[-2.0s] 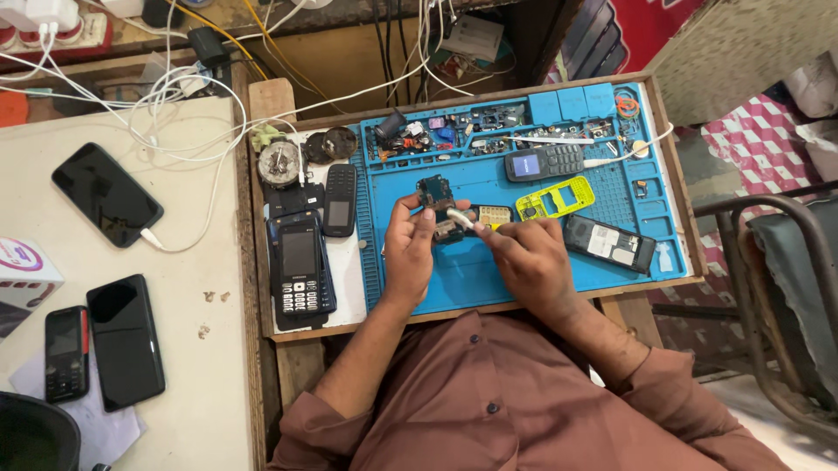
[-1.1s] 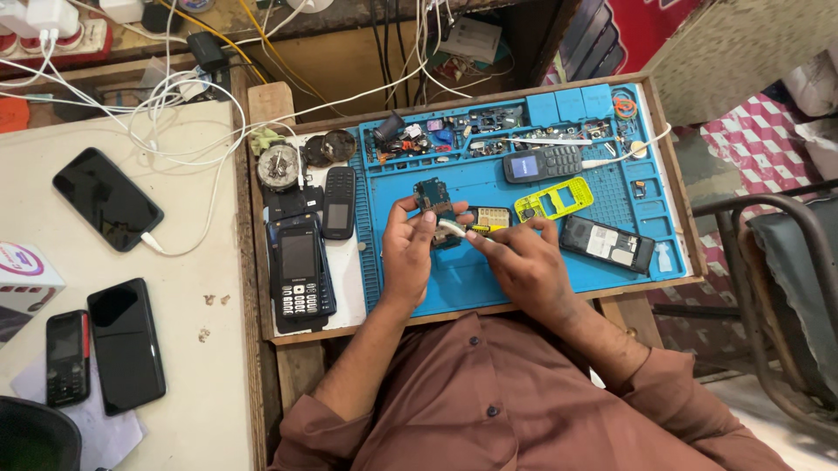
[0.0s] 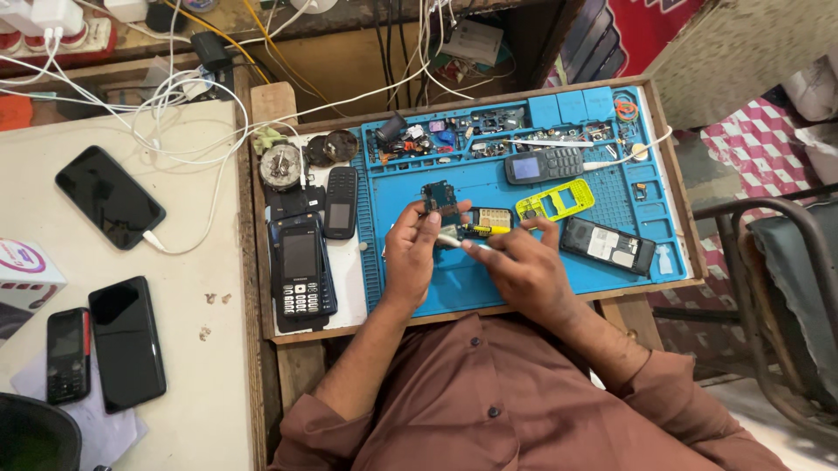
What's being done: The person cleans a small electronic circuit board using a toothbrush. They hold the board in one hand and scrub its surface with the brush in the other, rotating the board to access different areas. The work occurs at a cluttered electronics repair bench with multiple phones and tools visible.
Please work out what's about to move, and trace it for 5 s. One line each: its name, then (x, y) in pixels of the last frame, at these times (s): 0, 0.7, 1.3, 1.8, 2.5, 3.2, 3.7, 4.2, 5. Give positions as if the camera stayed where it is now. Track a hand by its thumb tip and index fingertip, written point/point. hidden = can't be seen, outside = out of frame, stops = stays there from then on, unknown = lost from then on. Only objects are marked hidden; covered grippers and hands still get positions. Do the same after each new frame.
white and green toothbrush: (469, 247) (475, 235) (477, 233) (478, 231) (478, 234) (471, 244) (477, 239) (480, 230) (476, 240)
right hand: (489, 260)/(466, 248) (499, 249)/(474, 235) (507, 249)/(476, 233) (507, 250)/(478, 231) (509, 248)/(478, 234) (501, 257)/(466, 244) (503, 252)/(473, 237) (508, 247)/(480, 229) (502, 253)/(472, 238)

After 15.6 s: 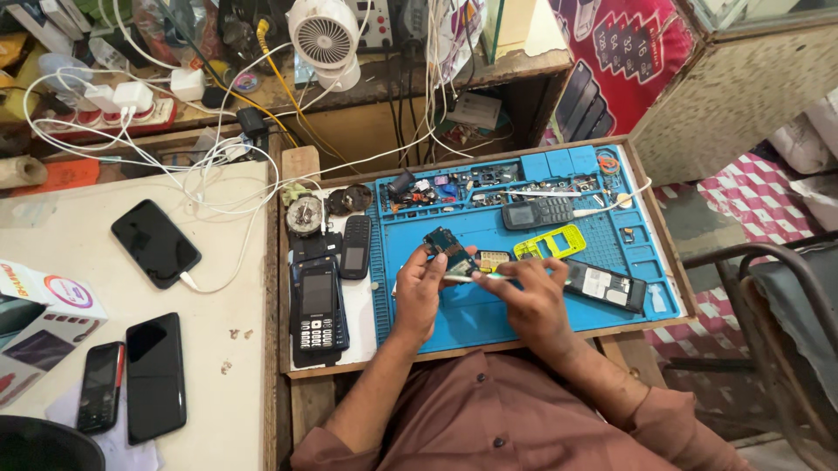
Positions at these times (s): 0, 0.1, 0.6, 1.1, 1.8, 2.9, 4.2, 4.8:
white and green toothbrush: (478, 277) (490, 266) (489, 269) (483, 274) stops

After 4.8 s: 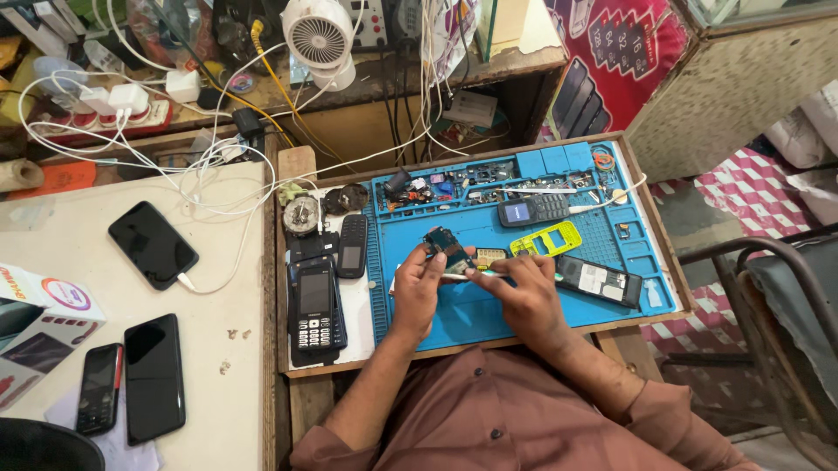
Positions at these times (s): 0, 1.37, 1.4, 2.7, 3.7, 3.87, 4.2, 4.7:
white and green toothbrush: (474, 275) (474, 271) (475, 270) (475, 273) (483, 265) (484, 263) stops
right hand: (501, 283)/(471, 273) (502, 279)/(473, 268) (502, 279)/(472, 269) (502, 282)/(472, 271) (506, 278)/(478, 262) (506, 276)/(478, 262) (507, 273)/(482, 257) (506, 269)/(481, 255)

